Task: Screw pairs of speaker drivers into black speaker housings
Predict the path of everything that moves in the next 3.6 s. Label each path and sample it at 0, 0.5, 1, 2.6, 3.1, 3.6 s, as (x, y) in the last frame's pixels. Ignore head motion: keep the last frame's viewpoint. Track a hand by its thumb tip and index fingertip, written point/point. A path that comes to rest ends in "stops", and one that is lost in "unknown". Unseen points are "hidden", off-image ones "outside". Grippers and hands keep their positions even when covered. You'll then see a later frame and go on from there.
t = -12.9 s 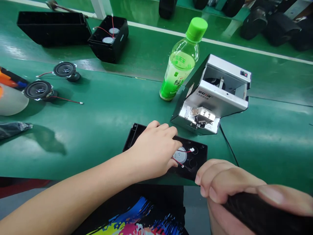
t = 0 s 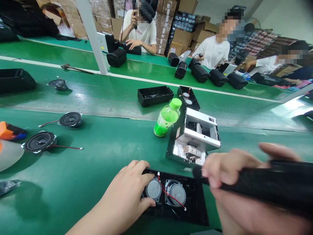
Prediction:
black electric screwdriver: hidden (254, 145) (218, 227) hidden (251, 143) (200, 168)
black speaker housing with two drivers: (167, 196) (167, 195) (167, 193) (169, 196) (176, 195) (174, 194)
left hand: (150, 201)/(154, 181) (150, 200)/(155, 182) (150, 199)/(154, 182) (152, 197)/(157, 183) (155, 230)/(147, 159) (158, 225)/(152, 160)

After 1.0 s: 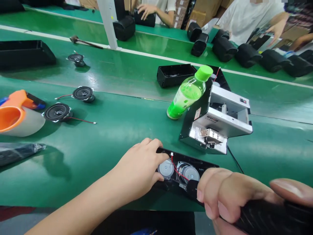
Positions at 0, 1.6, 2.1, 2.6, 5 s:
black electric screwdriver: (262, 217) hidden outside (262, 141) outside
black speaker housing with two drivers: (179, 174) (182, 176) (191, 177) (189, 175) (196, 180)
left hand: (161, 176)/(166, 162) (163, 175)/(169, 163) (166, 204)/(160, 139) (169, 199)/(166, 140) unknown

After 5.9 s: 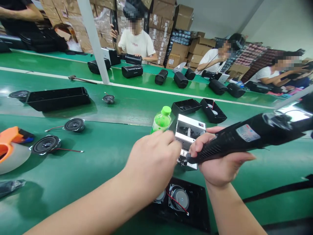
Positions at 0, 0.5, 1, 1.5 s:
black electric screwdriver: (247, 136) (237, 136) (199, 149) (154, 164)
black speaker housing with two drivers: (172, 199) (172, 199) (165, 195) (161, 195)
left hand: (169, 150)/(172, 156) (156, 173)/(152, 145) (154, 222)/(150, 162) (153, 221)/(149, 163)
right hand: (266, 156)/(208, 132) (265, 153)/(207, 126) unknown

